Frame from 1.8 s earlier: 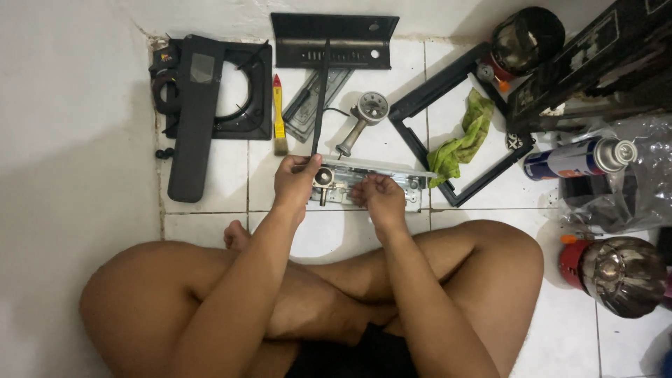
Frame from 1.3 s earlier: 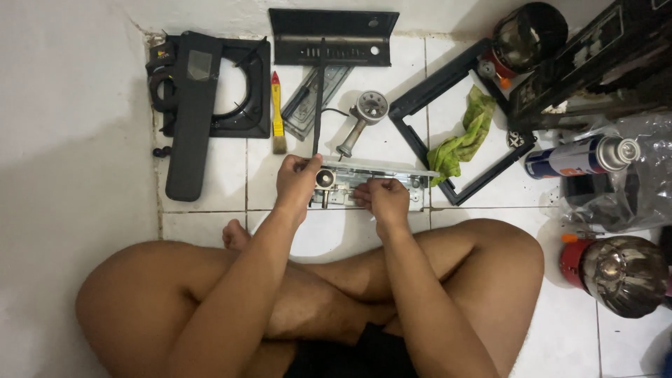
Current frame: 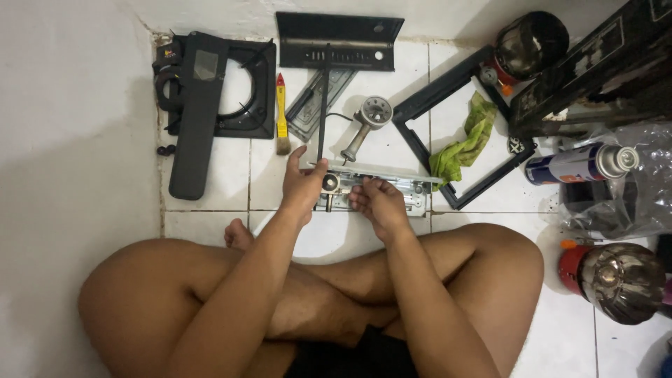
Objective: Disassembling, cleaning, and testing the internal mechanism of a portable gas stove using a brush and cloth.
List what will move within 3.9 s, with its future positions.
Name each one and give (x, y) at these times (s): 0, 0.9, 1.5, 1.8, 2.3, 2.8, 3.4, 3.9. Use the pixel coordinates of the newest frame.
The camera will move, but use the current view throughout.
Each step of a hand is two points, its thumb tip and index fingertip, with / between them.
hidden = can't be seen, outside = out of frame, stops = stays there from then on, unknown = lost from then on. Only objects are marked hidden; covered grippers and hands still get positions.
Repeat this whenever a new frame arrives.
left hand: (325, 159)/(307, 151) (325, 161)/(318, 154) (329, 166)/(322, 159) (330, 167)/(323, 159) (323, 163)/(318, 162) (309, 171)/(306, 178) (313, 167)/(317, 180) (317, 162)/(318, 173)
right hand: (365, 180)/(364, 183) (368, 179)/(360, 182) (364, 182)/(360, 185) (361, 181)/(357, 185) (387, 180)/(373, 179) (396, 183)/(391, 179) (385, 182)/(380, 179) (382, 179)/(378, 179)

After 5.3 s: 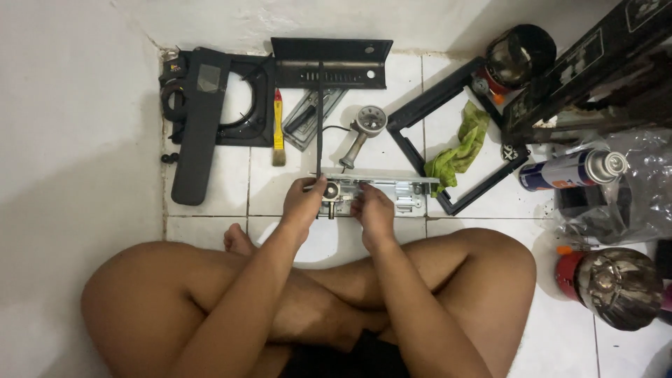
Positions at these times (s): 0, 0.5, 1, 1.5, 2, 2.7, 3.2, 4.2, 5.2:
blue and white butane gas canister: (570, 170) (570, 170) (570, 170) (640, 181) (532, 192) (402, 212) (389, 208) (395, 208) (382, 206)
left hand: (321, 178)/(313, 182) (320, 178)/(310, 175) (313, 185)/(305, 175) (303, 194)/(301, 179) (374, 228)/(375, 209) (315, 203)/(310, 185) (330, 204)/(313, 174) (346, 205)/(316, 174) (331, 198)/(324, 172)
right hand: (366, 187)/(361, 186) (389, 180)/(390, 172) (582, 149)/(652, 145) (617, 179)/outside (504, 206)/(563, 167) (380, 234)/(377, 197) (361, 228)/(355, 197) (366, 232)/(364, 198) (359, 233)/(352, 200)

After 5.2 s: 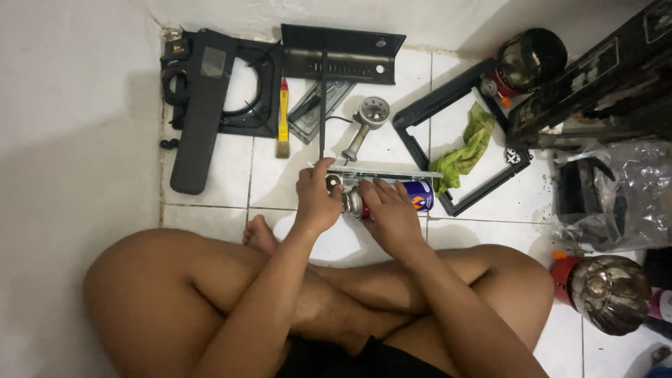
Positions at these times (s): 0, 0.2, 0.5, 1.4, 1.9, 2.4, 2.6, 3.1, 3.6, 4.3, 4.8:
left hand: (339, 188)/(333, 161) (338, 187)/(332, 160) (336, 187)/(330, 162) (334, 187)/(329, 164) (318, 178)/(320, 163) (307, 160)/(313, 165) (314, 164)/(314, 167) (311, 165)/(315, 168) (316, 166)/(318, 168) (333, 187)/(311, 167) (336, 189)/(316, 157)

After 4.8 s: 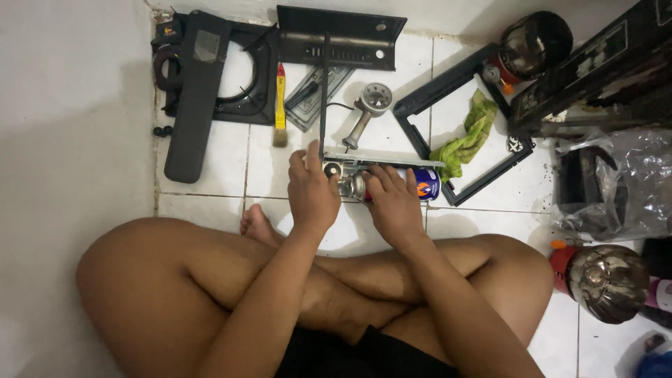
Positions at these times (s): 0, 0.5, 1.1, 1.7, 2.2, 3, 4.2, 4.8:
left hand: (336, 178)/(316, 144) (344, 188)/(357, 172) (338, 185)/(346, 169) (346, 186)/(349, 179) (344, 184)/(350, 178) (341, 181)/(349, 178) (350, 190)/(350, 179) (310, 145)/(307, 150)
right hand: (370, 207)/(365, 176) (371, 207)/(367, 176) (374, 209)/(368, 179) (372, 207)/(367, 174) (370, 205)/(365, 173) (366, 204)/(361, 170) (412, 195)/(454, 158) (410, 195)/(432, 153)

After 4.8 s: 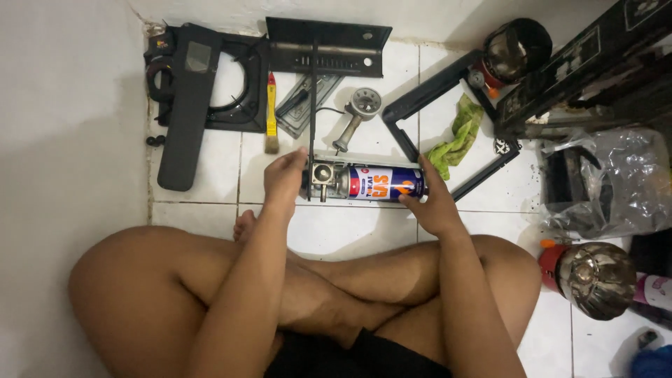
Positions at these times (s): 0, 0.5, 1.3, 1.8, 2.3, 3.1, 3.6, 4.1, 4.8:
left hand: (302, 150)/(300, 156) (302, 156)/(299, 164) (302, 147)/(305, 154) (309, 152)/(308, 157) (307, 158)/(306, 160) (305, 161)/(303, 164) (297, 166)/(296, 173) (287, 166)/(288, 178) (297, 150)/(296, 158)
right hand: (401, 196)/(422, 155) (401, 197)/(423, 154) (398, 194)/(424, 153) (391, 201)/(403, 164) (375, 200)/(383, 167) (371, 203)/(383, 167) (434, 177)/(435, 171) (415, 179)/(421, 176) (415, 180)/(423, 178)

